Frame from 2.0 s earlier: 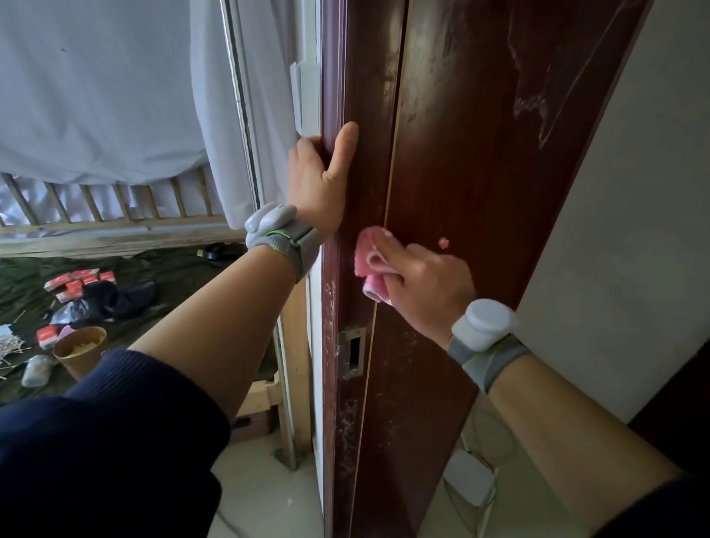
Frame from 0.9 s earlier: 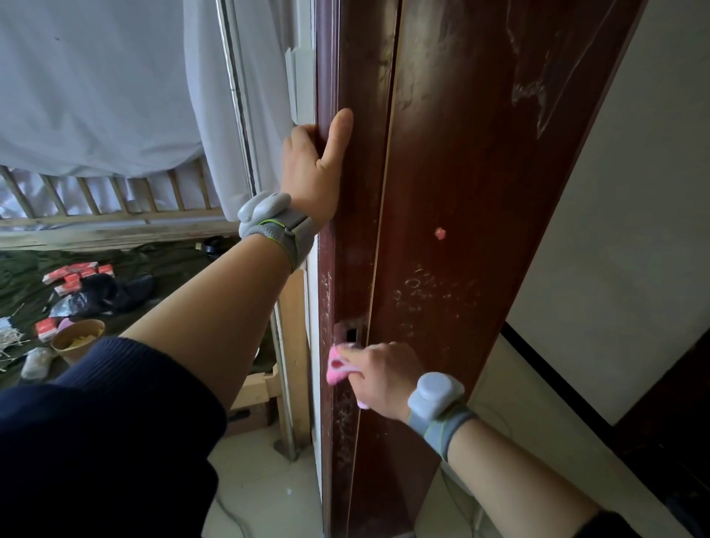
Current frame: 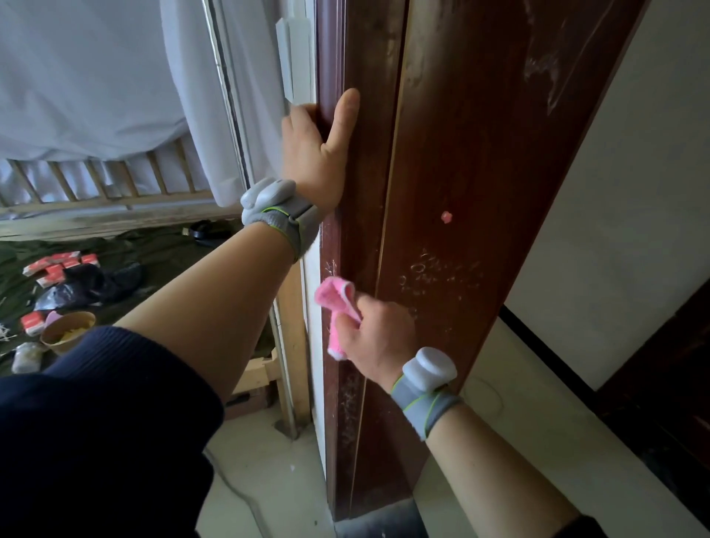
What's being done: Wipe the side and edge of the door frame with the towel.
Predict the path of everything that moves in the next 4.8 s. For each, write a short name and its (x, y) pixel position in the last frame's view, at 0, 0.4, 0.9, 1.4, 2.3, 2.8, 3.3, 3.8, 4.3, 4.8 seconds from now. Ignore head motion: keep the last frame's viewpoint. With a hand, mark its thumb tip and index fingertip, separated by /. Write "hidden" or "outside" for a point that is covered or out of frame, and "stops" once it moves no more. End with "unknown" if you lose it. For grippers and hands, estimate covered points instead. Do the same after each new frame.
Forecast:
pink towel: (337, 311) (352, 297) (422, 205) (424, 223) (410, 187) (425, 225) (454, 250) (469, 272) (470, 282) (497, 279)
left hand: (348, 96)/(333, 120) (346, 100)/(328, 120) (348, 160)/(327, 169) (339, 164)/(320, 167) (334, 166)/(321, 168) (336, 166)/(322, 166) (329, 165)/(320, 173) (328, 168)/(324, 178) (326, 168)/(323, 176) (324, 168)/(320, 173)
right hand: (343, 306)/(349, 313) (354, 293)/(352, 274) (437, 220)/(416, 187) (443, 234)/(422, 203) (432, 204)/(417, 159) (448, 237)/(426, 199) (474, 262)/(452, 228) (490, 282)/(468, 255) (490, 293)/(470, 266) (513, 291)/(496, 263)

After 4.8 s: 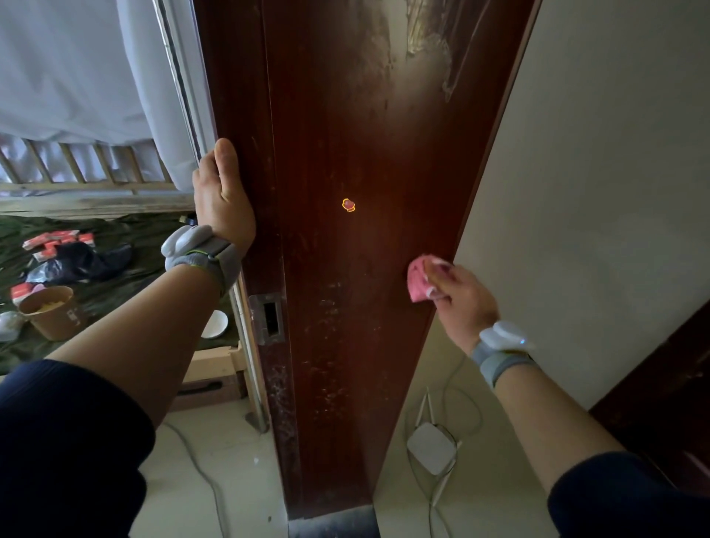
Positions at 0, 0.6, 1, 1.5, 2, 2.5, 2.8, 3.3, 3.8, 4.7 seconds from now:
pink towel: (424, 278) (371, 309) (344, 297) (326, 316) (320, 329) (296, 307) (300, 217) (296, 227) (327, 254) (322, 299)
left hand: (214, 144)/(230, 153) (215, 146)/(228, 150) (214, 143)/(231, 157) (215, 141)/(236, 156) (217, 147)/(236, 163) (215, 143)/(237, 160) (215, 144)/(237, 161) (246, 209)/(240, 187) (256, 280)/(253, 264) (256, 291)/(263, 283)
right hand: (440, 292)/(424, 261) (390, 309)/(364, 289) (364, 305)/(341, 279) (346, 321)/(316, 299) (338, 323)/(307, 307) (315, 304)/(283, 283) (319, 234)/(301, 190) (313, 246)/(297, 199) (343, 268)/(331, 230) (342, 309)/(323, 286)

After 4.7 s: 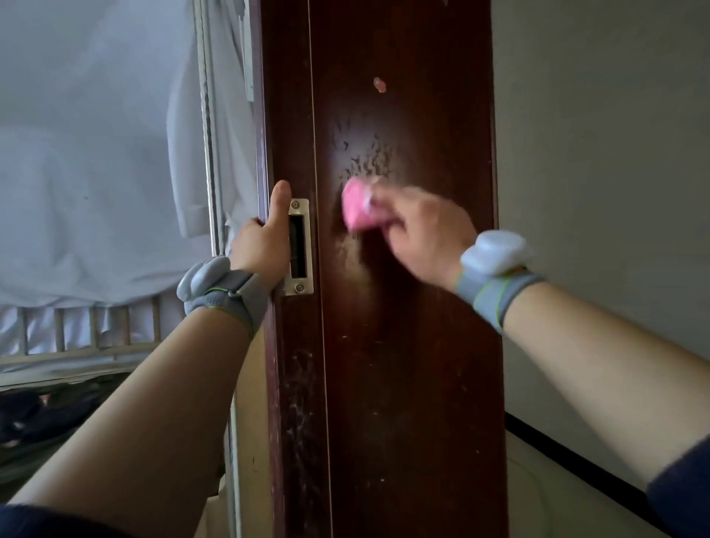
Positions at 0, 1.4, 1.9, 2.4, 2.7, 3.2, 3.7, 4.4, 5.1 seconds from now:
pink towel: (362, 204) (399, 306) (347, 299) (316, 272) (286, 350) (287, 357) (304, 328) (294, 429) (287, 425)
left hand: (283, 177)/(283, 234) (285, 209)/(278, 259) (287, 210)/(284, 261) (292, 209)/(281, 255) (291, 213)/(282, 253) (297, 222)/(283, 259) (291, 249)/(286, 307) (289, 277)/(286, 326) (286, 278)/(284, 325)
right hand: (389, 213)/(363, 181) (429, 310)/(395, 280) (375, 307)/(344, 278) (337, 288)/(310, 254) (304, 375)/(280, 345) (302, 348)/(260, 331) (311, 341)/(285, 293) (307, 458)/(296, 408) (313, 432)/(287, 395)

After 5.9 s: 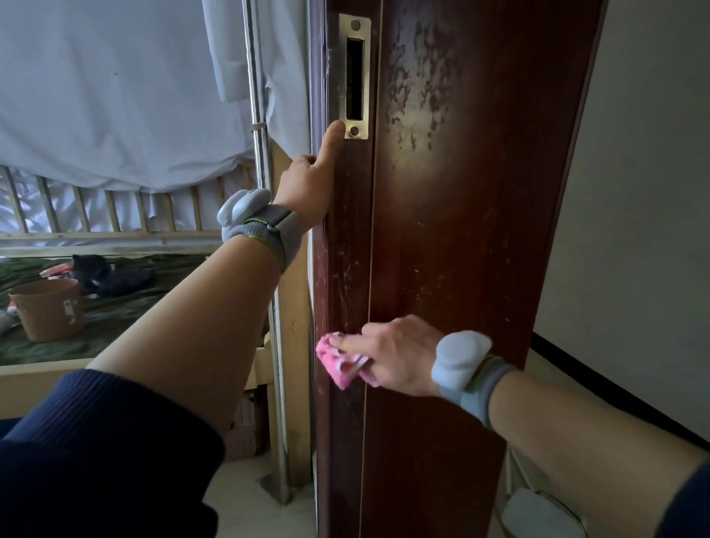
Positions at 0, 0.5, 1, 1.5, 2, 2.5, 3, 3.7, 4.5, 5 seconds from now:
pink towel: (343, 359) (423, 163) (443, 173) (514, 141) (522, 181) (514, 217) (497, 265) (476, 296) (441, 285) (404, 306)
left hand: (337, 122)/(333, 176) (329, 126)/(329, 176) (331, 127)/(331, 182) (332, 125)/(330, 183) (331, 124)/(331, 187) stops
right hand: (354, 362)/(326, 327) (442, 180)/(424, 134) (461, 187)/(448, 139) (525, 159)/(529, 110) (532, 199)/(536, 151) (525, 238)/(526, 190) (510, 283)/(506, 239) (492, 309)/(484, 265) (455, 303)/(433, 264) (420, 315)/(394, 286)

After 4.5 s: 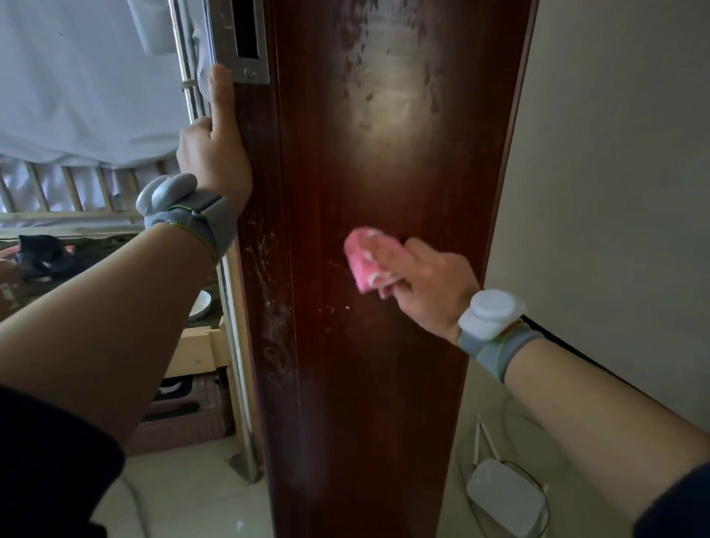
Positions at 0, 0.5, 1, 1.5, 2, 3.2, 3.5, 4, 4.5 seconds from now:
pink towel: (369, 260) (328, 284) (315, 308) (261, 285) (267, 316) (280, 442) (282, 332) (294, 478) (277, 329)
left hand: (215, 68)/(233, 152) (218, 68)/(233, 150) (218, 71)/(239, 152) (226, 66)/(254, 133) (236, 169)/(239, 177) (243, 203)/(253, 235) (243, 204)/(252, 229) stops
right hand: (384, 279)/(361, 236) (345, 294)/(317, 262) (332, 321)/(300, 289) (279, 326)/(256, 274) (283, 340)/(267, 287) (299, 434)/(263, 412) (289, 355)/(274, 311) (320, 489)/(295, 473) (288, 346)/(278, 319)

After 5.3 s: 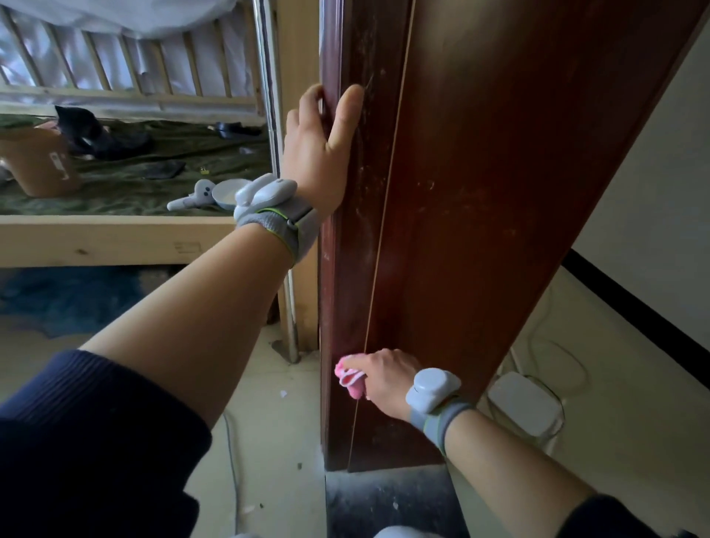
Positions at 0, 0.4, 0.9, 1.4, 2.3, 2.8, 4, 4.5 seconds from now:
pink towel: (352, 376) (350, 399) (335, 377) (367, 278) (595, 73) (652, 20) (527, 106) (533, 208)
left hand: (347, 97)/(326, 90) (345, 114)/(322, 103) (345, 116)/(319, 103) (355, 111)/(328, 112) (350, 77)/(324, 91) (349, 79)/(327, 91) (347, 83)/(326, 99) (342, 80)/(324, 101)
right hand: (363, 378)/(340, 377) (345, 381)/(349, 396) (334, 364)/(331, 364) (366, 264)/(362, 267) (560, 88)/(594, 82) outside (544, 134)/(524, 92) (548, 234)/(539, 210)

